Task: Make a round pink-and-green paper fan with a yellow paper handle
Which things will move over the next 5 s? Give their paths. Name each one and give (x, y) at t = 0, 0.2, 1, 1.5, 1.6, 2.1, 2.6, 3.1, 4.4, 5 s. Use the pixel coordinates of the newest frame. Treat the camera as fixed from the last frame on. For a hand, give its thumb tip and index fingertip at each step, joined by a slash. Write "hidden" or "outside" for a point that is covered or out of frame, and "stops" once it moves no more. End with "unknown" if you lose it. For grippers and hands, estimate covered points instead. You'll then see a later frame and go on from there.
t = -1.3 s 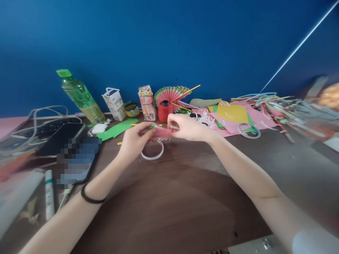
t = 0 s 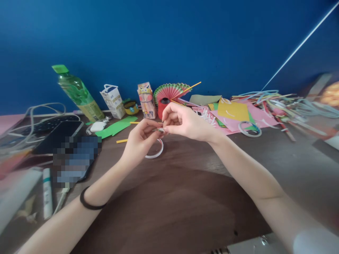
left hand: (165, 132)/(160, 128) (165, 132)/(160, 128) (163, 132)/(158, 127) (161, 136)/(160, 128) (160, 135)/(160, 129) (158, 136)/(162, 128) (158, 137)/(164, 129) (153, 126)/(151, 119) stops
right hand: (166, 131)/(165, 121) (166, 131)/(165, 122) (167, 131)/(164, 124) (166, 131)/(162, 126) (166, 131)/(161, 127) (166, 132)/(161, 125) (165, 129)/(161, 125) (168, 123)/(173, 124) (172, 121)/(176, 126) (175, 121)/(178, 127)

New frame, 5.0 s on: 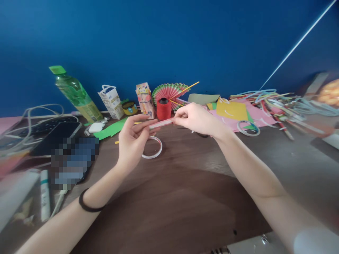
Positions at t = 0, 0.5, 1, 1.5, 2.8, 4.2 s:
pink-and-green pleated paper fan: (161, 125) (161, 125) (161, 123) (162, 126) (184, 139) (184, 139)
white double-sided tape roll: (150, 147) (150, 147) (150, 147) (150, 147) (161, 140) (154, 139)
left hand: (150, 127)/(148, 119) (151, 128)/(150, 120) (148, 125)/(144, 118) (147, 125)/(145, 117) (161, 144)/(161, 146) (156, 137)/(159, 141)
right hand: (174, 121)/(177, 127) (172, 121)/(177, 126) (177, 118)/(175, 117) (169, 124)/(172, 126) (173, 129)/(163, 126) (166, 124)/(168, 123)

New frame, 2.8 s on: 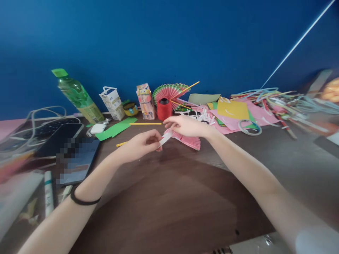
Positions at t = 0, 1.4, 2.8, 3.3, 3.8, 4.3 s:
pink-and-green pleated paper fan: (184, 140) (184, 140) (184, 140) (184, 140) (186, 140) (166, 129)
white double-sided tape roll: (162, 140) (155, 140) (153, 136) (149, 135) (144, 138) (139, 141)
left hand: (162, 144)/(162, 146) (157, 137)/(159, 141) (149, 131)/(155, 133) (150, 134)/(149, 141) (152, 139)/(152, 140) (171, 144)/(164, 138)
right hand: (173, 129)/(163, 126) (167, 124)/(168, 123) (165, 122)/(170, 125) (169, 131)/(159, 111) (180, 136)/(166, 127) (161, 122)/(169, 102)

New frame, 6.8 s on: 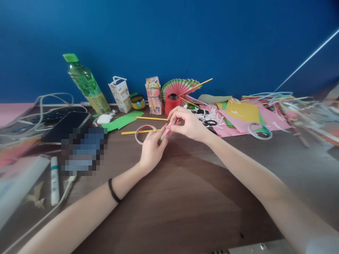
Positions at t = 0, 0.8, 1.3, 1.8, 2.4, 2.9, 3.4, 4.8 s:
left hand: (165, 136)/(167, 126) (165, 136)/(168, 127) (165, 136)/(168, 126) (165, 137)/(169, 127) (165, 138)/(167, 125) (164, 138)/(162, 135) (166, 137)/(162, 135) (166, 138)/(166, 136)
right hand: (168, 128)/(173, 127) (168, 127)/(173, 127) (167, 128)/(173, 127) (168, 134)/(173, 127) (166, 135)/(171, 127) (170, 125)/(174, 126) (171, 126)/(175, 127) (175, 126)/(174, 128)

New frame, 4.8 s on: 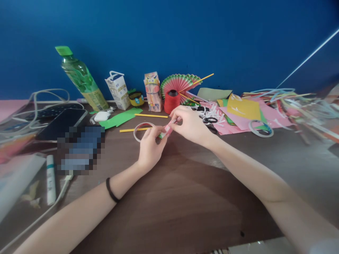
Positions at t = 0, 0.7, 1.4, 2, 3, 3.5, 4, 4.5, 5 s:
pink-and-green pleated paper fan: (168, 129) (167, 130) (167, 128) (168, 128) (169, 129) (168, 129) (171, 125) (170, 122) (167, 119)
strip of white tape: (167, 128) (167, 128) (168, 126) (169, 125) (169, 127) (169, 127) (171, 123) (170, 121) (167, 118)
left hand: (165, 136)/(165, 133) (166, 135)/(164, 134) (164, 135)/(164, 132) (165, 135)/(164, 133) (166, 135)/(164, 133) (165, 135)/(164, 133) (166, 132)/(163, 128) (162, 129)/(159, 131) (160, 127)/(160, 130)
right hand: (174, 124)/(174, 126) (171, 125)/(168, 125) (173, 120)/(170, 120) (174, 118)/(176, 119) (171, 123)/(172, 122) (173, 121)/(171, 122) (175, 117)/(174, 119) (176, 114)/(175, 117) (175, 111)/(172, 113)

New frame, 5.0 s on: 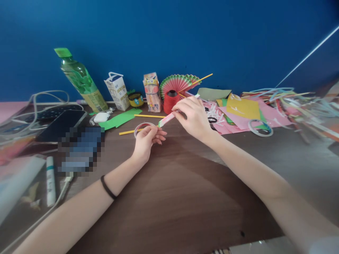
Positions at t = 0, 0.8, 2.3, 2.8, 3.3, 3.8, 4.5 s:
pink-and-green pleated paper fan: (167, 119) (166, 118) (181, 127) stops
left hand: (159, 127)/(160, 130) (159, 126)/(158, 129) (164, 131)/(162, 131) stops
right hand: (174, 111)/(172, 114) (173, 114)/(170, 111) (165, 130)/(162, 131) (166, 131)/(164, 134) stops

